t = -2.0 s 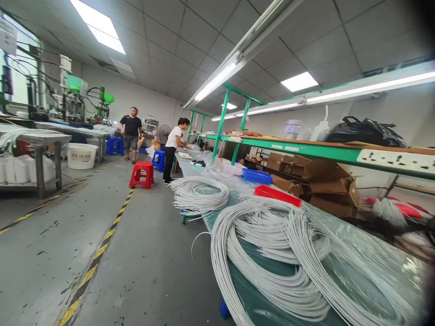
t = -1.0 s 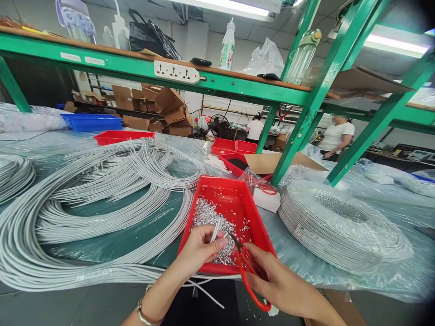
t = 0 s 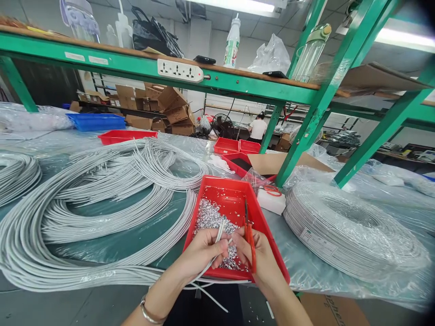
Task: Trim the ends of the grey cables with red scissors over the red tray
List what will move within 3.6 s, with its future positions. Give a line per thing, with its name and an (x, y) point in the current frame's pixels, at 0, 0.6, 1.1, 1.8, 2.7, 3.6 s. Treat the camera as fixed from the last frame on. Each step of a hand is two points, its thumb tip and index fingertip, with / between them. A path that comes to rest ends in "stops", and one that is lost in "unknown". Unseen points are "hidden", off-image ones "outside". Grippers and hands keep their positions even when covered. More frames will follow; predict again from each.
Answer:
red-handled scissors: (249, 237) (251, 236) (251, 235) (251, 240) (260, 239) (279, 287)
small bunch of grey cables: (217, 243) (219, 241) (220, 243) (219, 242) (217, 236) (223, 279)
left hand: (234, 240)/(229, 250) (236, 244)/(229, 247) (233, 241)/(229, 254) (234, 242)/(230, 247) (228, 230)/(232, 240) (232, 272)/(236, 285)
right hand: (230, 237)/(235, 243) (231, 238)/(239, 247) (236, 229)/(242, 251) (227, 240)/(230, 244) (253, 235)/(247, 222) outside/(271, 260)

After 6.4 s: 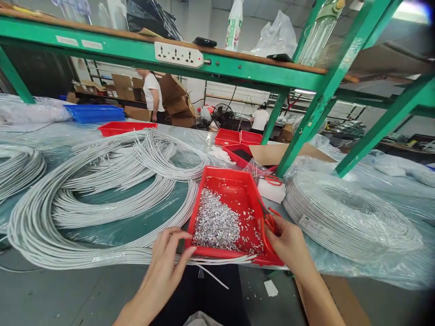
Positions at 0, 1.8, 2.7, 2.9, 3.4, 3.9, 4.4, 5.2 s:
red-handled scissors: (269, 222) hidden (266, 252) (261, 251) (289, 226) (257, 249) (260, 246) (276, 242)
bunch of grey cables: hidden (163, 208) (224, 215) (225, 215) (224, 217) (223, 215) (226, 215) (228, 215)
left hand: (191, 247)/(194, 237) (161, 217)/(163, 216) (241, 218)/(239, 221) (242, 217)/(239, 222) (241, 220)/(238, 223) (242, 215)/(237, 219) stops

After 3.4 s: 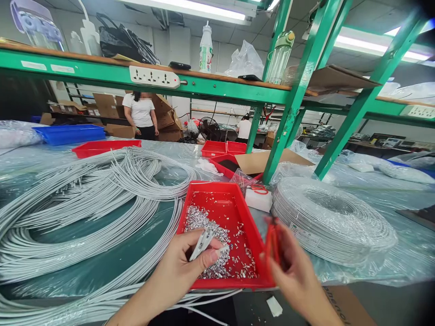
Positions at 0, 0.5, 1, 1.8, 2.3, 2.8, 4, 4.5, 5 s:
red-handled scissors: (272, 244) (243, 276) (245, 273) (260, 267) (250, 282) (257, 281) (262, 259) (259, 270) (260, 267)
bunch of grey cables: (202, 245) (201, 243) (204, 242) (207, 242) (208, 250) (207, 247) (215, 254) stops
left hand: (220, 247)/(218, 250) (220, 241)/(218, 244) (220, 244)/(219, 250) (220, 240)/(219, 247) (229, 253)/(216, 256) (223, 249)/(219, 267) (231, 256)/(225, 259) unknown
right hand: (261, 261)/(264, 221) (244, 314)/(236, 249) (250, 282)/(248, 235) (258, 278)/(247, 238) (254, 298)/(239, 258) (255, 291)/(242, 260) (235, 252)/(229, 256) (231, 266)/(223, 261) (232, 257)/(223, 259)

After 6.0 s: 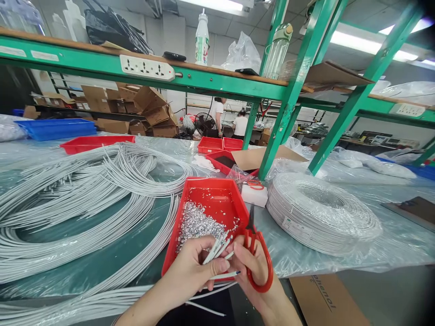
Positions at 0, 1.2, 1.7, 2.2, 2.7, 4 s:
red-handled scissors: (256, 249) (256, 259) (257, 256) (254, 246) (251, 246) (251, 236)
bunch of grey cables: (216, 252) (215, 246) (215, 254) (206, 243) (208, 245) (217, 256)
left hand: (234, 260)/(227, 261) (227, 250)/(220, 266) (231, 257)/(218, 264) (222, 247)/(216, 260) (223, 244)/(220, 258) (231, 257)/(231, 272)
right hand: (234, 242)/(230, 255) (227, 250)/(219, 253) (233, 246)/(235, 260) (233, 240)/(232, 245) (231, 238)/(233, 260) (244, 235)/(239, 222)

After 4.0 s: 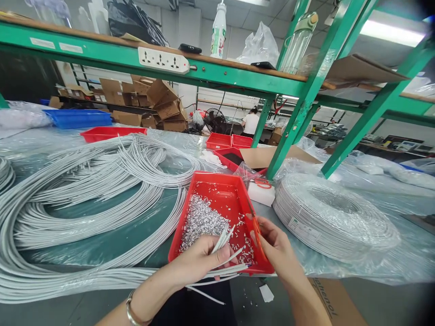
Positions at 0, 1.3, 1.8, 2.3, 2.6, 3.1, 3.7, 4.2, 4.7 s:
red-handled scissors: (257, 231) (260, 273) (257, 270) (269, 268) (262, 245) (264, 245) (257, 245) (263, 243) (260, 241)
bunch of grey cables: (222, 246) (219, 240) (218, 239) (215, 237) (220, 244) stops
left hand: (236, 248)/(234, 263) (236, 237)/(230, 239) (237, 238)/(224, 240) (232, 232)/(231, 252) (239, 241)/(232, 258) (241, 242)/(233, 244) (241, 252)/(232, 254) (237, 239)/(228, 255) (239, 239)/(228, 256)
right hand: (249, 230)/(245, 217) (255, 277)/(243, 256) (257, 277)/(246, 247) (262, 270)/(250, 244) (243, 242)/(248, 257) (240, 239)/(241, 242) (241, 238)/(238, 252) (237, 243)/(239, 246) (233, 240)/(237, 245)

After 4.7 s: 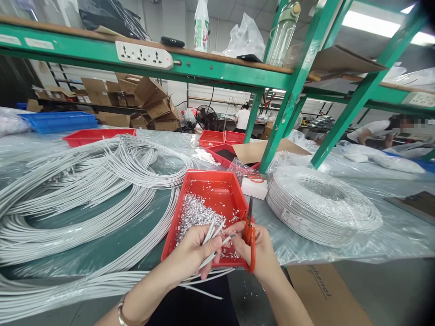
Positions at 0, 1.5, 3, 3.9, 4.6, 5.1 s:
red-handled scissors: (250, 235) (249, 256) (241, 214) (235, 257) hidden hidden
bunch of grey cables: (211, 240) (208, 233) (217, 241) (200, 231) hidden hidden
left hand: (229, 236)/(220, 253) (226, 234)/(218, 240) (230, 247)/(229, 252) (216, 230)/(204, 236) unknown
right hand: (223, 237)/(229, 242) (254, 269)/(241, 240) (232, 219)/(231, 211) (238, 269)/(225, 239) unknown

